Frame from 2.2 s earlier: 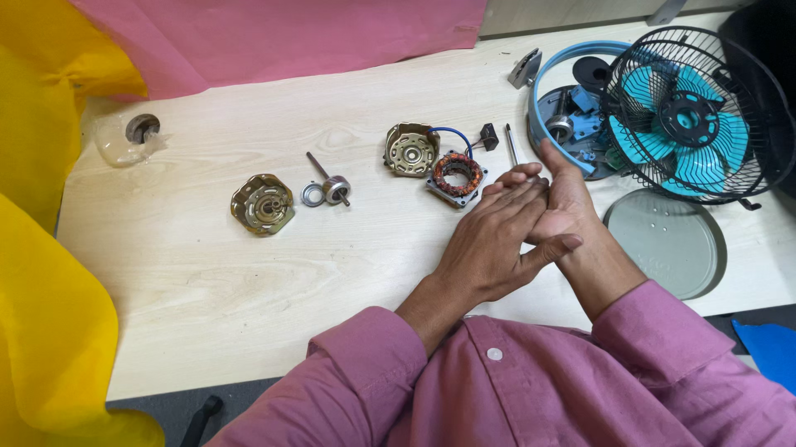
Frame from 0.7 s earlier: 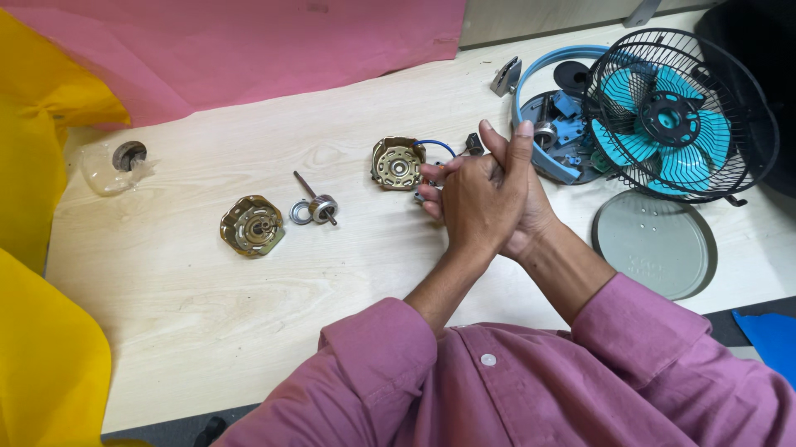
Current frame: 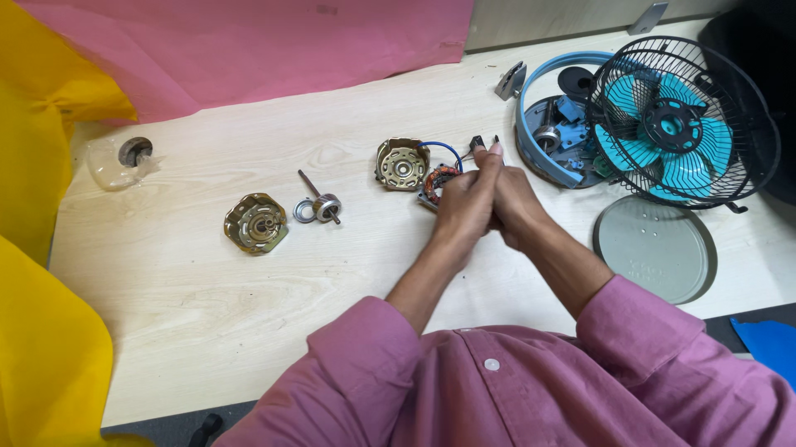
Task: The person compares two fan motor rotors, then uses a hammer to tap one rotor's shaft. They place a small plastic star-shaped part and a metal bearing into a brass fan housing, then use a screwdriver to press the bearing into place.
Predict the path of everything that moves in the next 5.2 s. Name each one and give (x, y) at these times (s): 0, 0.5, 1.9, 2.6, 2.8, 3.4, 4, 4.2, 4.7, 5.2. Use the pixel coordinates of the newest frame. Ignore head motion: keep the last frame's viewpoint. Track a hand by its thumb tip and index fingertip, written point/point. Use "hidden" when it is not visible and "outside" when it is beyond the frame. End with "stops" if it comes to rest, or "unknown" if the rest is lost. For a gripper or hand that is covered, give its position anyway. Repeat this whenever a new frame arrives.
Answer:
metal rotor with shiny shaft: (326, 206) (329, 209) (397, 189) (416, 182) (433, 174) (439, 167) (432, 169) (434, 169) (411, 180) (409, 193)
metal rotor with dark, tarnished shaft: (547, 138) hidden (480, 175) (476, 169) (477, 161) (471, 163) (462, 165) (466, 153) (468, 162) (450, 183)
left hand: (494, 152)/(505, 197) (344, 205)/(308, 208) (367, 175)/(412, 177) (383, 171)/(433, 177) (402, 162)/(443, 174) (412, 149)/(451, 169) (390, 153)/(431, 173) (385, 148)/(427, 162) (393, 141)/(422, 160) (390, 171)/(437, 151)
right hand: (482, 149)/(471, 187) (538, 136)/(567, 127) (505, 137)/(457, 152) (518, 125)/(459, 168) (515, 124)/(465, 160) (507, 129)/(456, 141) (501, 123)/(459, 150) (510, 119)/(465, 141) (507, 122)/(447, 148) (462, 150)/(433, 160)

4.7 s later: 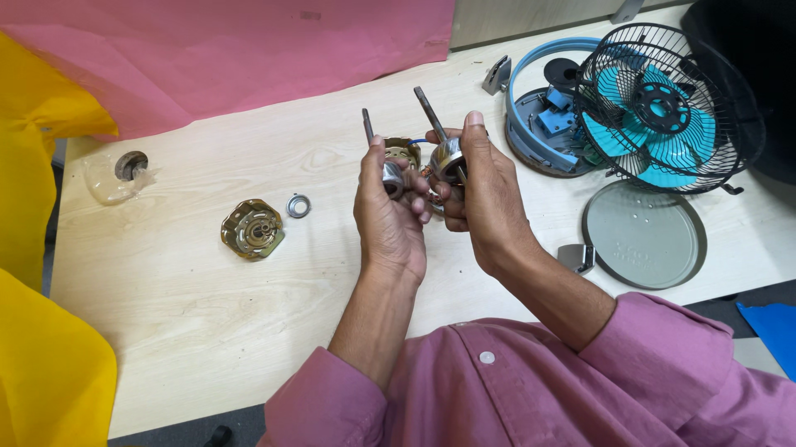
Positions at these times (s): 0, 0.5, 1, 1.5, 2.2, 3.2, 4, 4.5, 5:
metal rotor with shiny shaft: (389, 179) (389, 192) (402, 189) (408, 188) (390, 187) (409, 181) (394, 187) (384, 186) (395, 179)
metal rotor with dark, tarnished shaft: (449, 158) (433, 180) (434, 180) (433, 188) (440, 176) (439, 171) (448, 168) (444, 150) (431, 151)
left hand: (373, 140)/(404, 158) (372, 170)/(419, 148) (384, 166)/(428, 159) (386, 160)/(425, 164) (375, 161)/(394, 165) (384, 145)/(418, 157) (362, 161)/(400, 156) (337, 171)/(399, 153) (351, 182)/(413, 148)
right hand: (484, 117)/(427, 145) (442, 146)/(415, 158) (449, 150)/(416, 162) (434, 157)/(408, 172) (454, 145)/(421, 156) (456, 136)/(427, 155) (468, 146)/(436, 154) (442, 147)/(461, 125) (416, 156)/(426, 116)

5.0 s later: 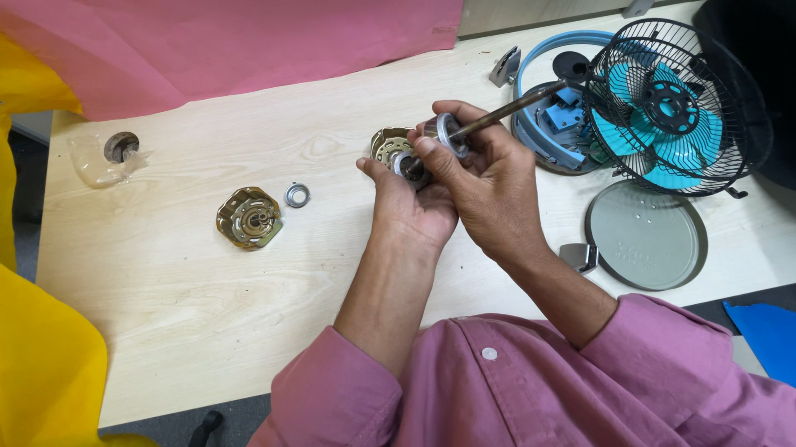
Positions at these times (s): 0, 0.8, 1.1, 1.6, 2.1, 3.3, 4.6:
metal rotor with shiny shaft: (405, 166) (409, 160) (406, 157) (403, 162) (409, 156) (424, 155) (418, 161)
metal rotor with dark, tarnished shaft: (448, 137) (518, 85) (469, 118) (445, 135) (502, 130) (501, 126) (475, 142)
left hand: (360, 167)/(426, 135) (370, 148)/(426, 130) (370, 159)/(430, 136) (372, 166)/(429, 143) (390, 145)/(424, 133) (393, 144)/(434, 141) (388, 159)/(452, 148)
right hand: (433, 141)/(444, 100) (455, 98)/(484, 45) (452, 118)/(478, 71) (428, 144)/(463, 91) (512, 91)/(488, 126) (504, 80)/(484, 102) (436, 125)/(459, 121)

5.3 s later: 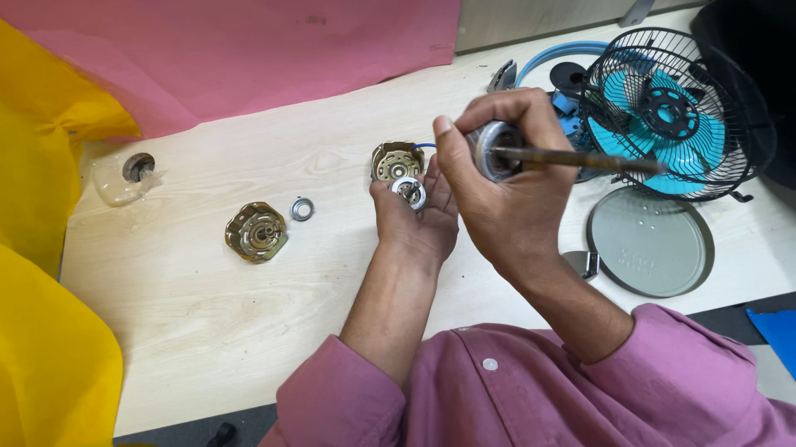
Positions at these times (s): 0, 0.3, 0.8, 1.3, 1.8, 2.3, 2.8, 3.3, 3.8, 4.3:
metal rotor with dark, tarnished shaft: (495, 150) (478, 156) (452, 169) (441, 178) (439, 180) (446, 181) (464, 169) (473, 168) (460, 155) (456, 164)
left hand: (374, 179)/(423, 163) (377, 182)/(425, 165) (400, 168)/(438, 146) (407, 163)/(447, 145) (404, 154)/(446, 138) (392, 149)/(436, 132) (404, 151)/(436, 128) (402, 170)/(439, 148) (403, 176)/(434, 150) (402, 181)/(439, 160)
right hand: (444, 132)/(469, 135) (440, 151)/(454, 145) (422, 139)/(421, 131) (416, 164)/(407, 153) (416, 166)/(407, 153) (411, 165)/(402, 151) (424, 159)/(409, 145) (425, 154)/(413, 138) (420, 156)/(411, 145) (418, 164)/(406, 151)

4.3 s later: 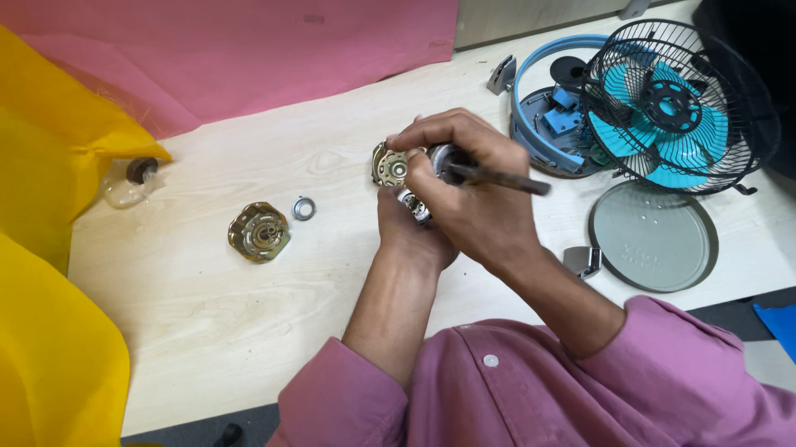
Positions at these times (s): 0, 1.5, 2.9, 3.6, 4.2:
metal rotor with shiny shaft: (414, 204) (405, 201) (412, 205) (389, 189) (347, 168)
metal rotor with dark, tarnished shaft: (445, 164) (437, 167) (458, 155) (498, 129) (549, 105)
left hand: (396, 182)/(433, 159) (389, 189)/(432, 163) (395, 189)/(444, 160) (427, 206)/(382, 181) (332, 139)/(359, 166)
right hand: (407, 165)/(395, 152) (396, 174)/(406, 139) (402, 155)/(417, 135) (453, 132)/(491, 106) (527, 85)/(525, 104)

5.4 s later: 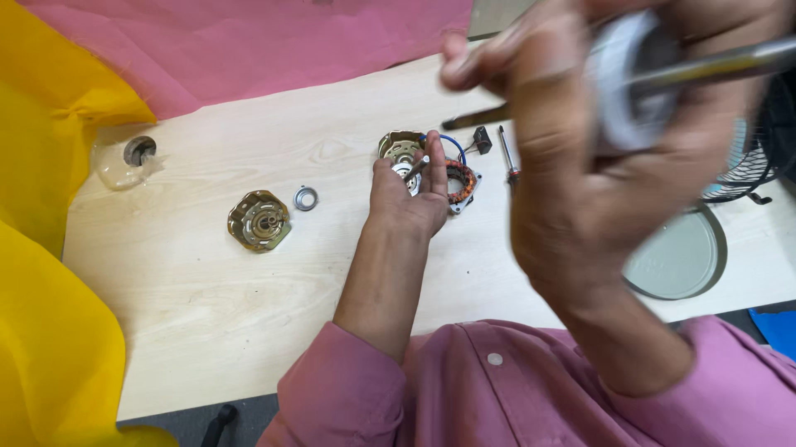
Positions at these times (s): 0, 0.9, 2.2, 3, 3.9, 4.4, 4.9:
metal rotor with shiny shaft: (407, 179) (409, 183) (412, 185) (409, 188) (404, 193) (405, 169) (411, 156)
metal rotor with dark, tarnished shaft: (632, 84) (630, 112) (524, 121) (618, 105) (592, 84) (573, 94) (528, 129)
left hand: (382, 160)/(418, 156) (388, 163)/(424, 152) (387, 164)/(428, 158) (387, 169)/(426, 163) (378, 175)/(423, 165) (387, 148)/(420, 149) (382, 135)/(433, 138)
right hand: (520, 45)/(542, 38) (499, 77)/(518, 68) (485, 121)/(501, 114) (502, 60)/(506, 59) (530, 55)/(537, 54) (573, 62)/(536, 93) (539, 85)/(514, 119)

